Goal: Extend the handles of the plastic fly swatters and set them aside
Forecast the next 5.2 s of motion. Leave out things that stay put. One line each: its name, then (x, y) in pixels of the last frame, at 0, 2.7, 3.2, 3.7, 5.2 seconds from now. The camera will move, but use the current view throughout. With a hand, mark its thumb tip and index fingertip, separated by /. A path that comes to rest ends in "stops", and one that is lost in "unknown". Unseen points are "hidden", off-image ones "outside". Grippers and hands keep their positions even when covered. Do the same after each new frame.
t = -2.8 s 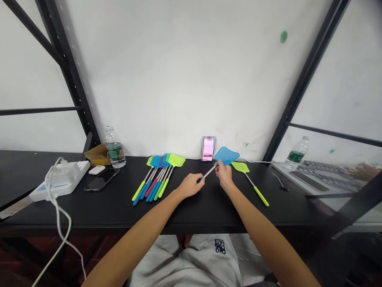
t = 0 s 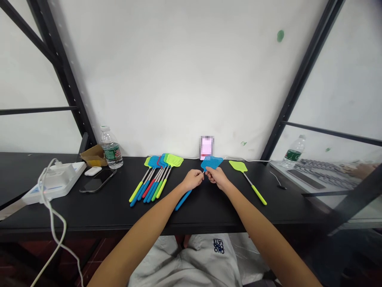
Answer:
blue fly swatter: (211, 163) (227, 159) (230, 158) (236, 158) (224, 160)

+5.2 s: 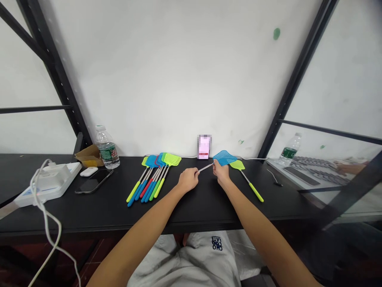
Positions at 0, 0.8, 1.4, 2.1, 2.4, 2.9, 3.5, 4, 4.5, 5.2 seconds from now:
blue fly swatter: (223, 159) (223, 155) (223, 153) (187, 142) (176, 150) (174, 160) (172, 161) (169, 160) (172, 161) (176, 162)
lime green fly swatter: (238, 166) (238, 166) (238, 166) (233, 162) (235, 163) (224, 166) (205, 169) (205, 165) (200, 163) (197, 164)
left hand: (198, 173)/(199, 175) (204, 172)/(201, 178) (206, 172)/(202, 181) (180, 162)/(174, 171) (169, 167)/(168, 171) (168, 173)/(166, 174) (168, 174)/(166, 172) (164, 174)/(162, 170) (165, 173)/(162, 171) (177, 169)/(174, 170)
right hand: (214, 159)/(215, 165) (210, 158)/(213, 164) (213, 158)/(213, 163) (232, 164)/(233, 165) (235, 169)/(242, 168) (232, 173)/(234, 170) (212, 173)/(216, 176) (210, 171)/(213, 175) (207, 170)/(209, 173) (204, 168)/(202, 170)

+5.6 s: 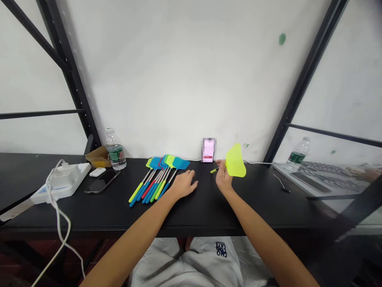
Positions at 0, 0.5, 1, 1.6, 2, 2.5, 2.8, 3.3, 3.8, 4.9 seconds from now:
lime green fly swatter: (235, 163) (240, 160) (228, 157) (244, 156) (237, 153) (228, 160) (218, 161) (208, 169) (207, 167) (225, 163)
left hand: (197, 181)/(195, 178) (198, 184)/(196, 179) (198, 183)/(194, 185) (195, 181)/(191, 183) (193, 182)/(190, 182) (194, 177)/(191, 179) (203, 181)/(198, 184) (201, 182)/(200, 186) (199, 180)/(197, 186) (199, 179)/(195, 185)
right hand: (223, 162)/(216, 163) (227, 158)/(218, 165) (207, 165)/(207, 174) (221, 159)/(220, 166) unknown

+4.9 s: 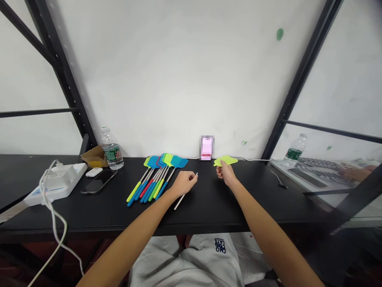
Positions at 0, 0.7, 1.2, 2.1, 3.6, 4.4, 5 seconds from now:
lime green fly swatter: (224, 161) (211, 168) (212, 167) (204, 171) (207, 165) stops
left hand: (197, 177)/(194, 184) (198, 187)/(194, 190) (198, 187)/(194, 190) (198, 185)/(193, 190) (197, 178)/(193, 184) stops
right hand: (220, 161)/(219, 168) (212, 172)/(213, 172) (215, 170)/(215, 175) (206, 177)/(207, 179) (203, 169)/(206, 176) (203, 171)/(208, 175) (204, 171)/(207, 178)

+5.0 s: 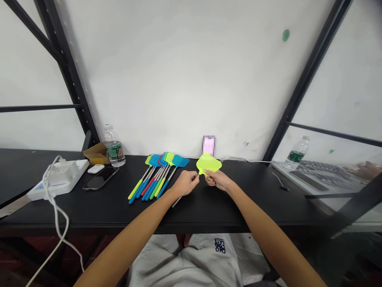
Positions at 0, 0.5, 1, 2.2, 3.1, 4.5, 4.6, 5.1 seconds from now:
lime green fly swatter: (208, 164) (207, 166) (216, 161) (238, 160) (239, 160) (227, 159) (225, 159) (219, 162)
left hand: (198, 178)/(194, 184) (199, 177)/(196, 183) (200, 179)/(197, 184) (191, 179)/(191, 180) (192, 178)/(192, 180) (200, 185)/(195, 189) stops
right hand: (205, 171)/(209, 178) (199, 173)/(202, 179) (207, 165)/(210, 170) (226, 160)/(225, 165) (227, 158)/(228, 164) (218, 161)/(218, 166) (216, 162)/(217, 166) (208, 165)/(212, 171)

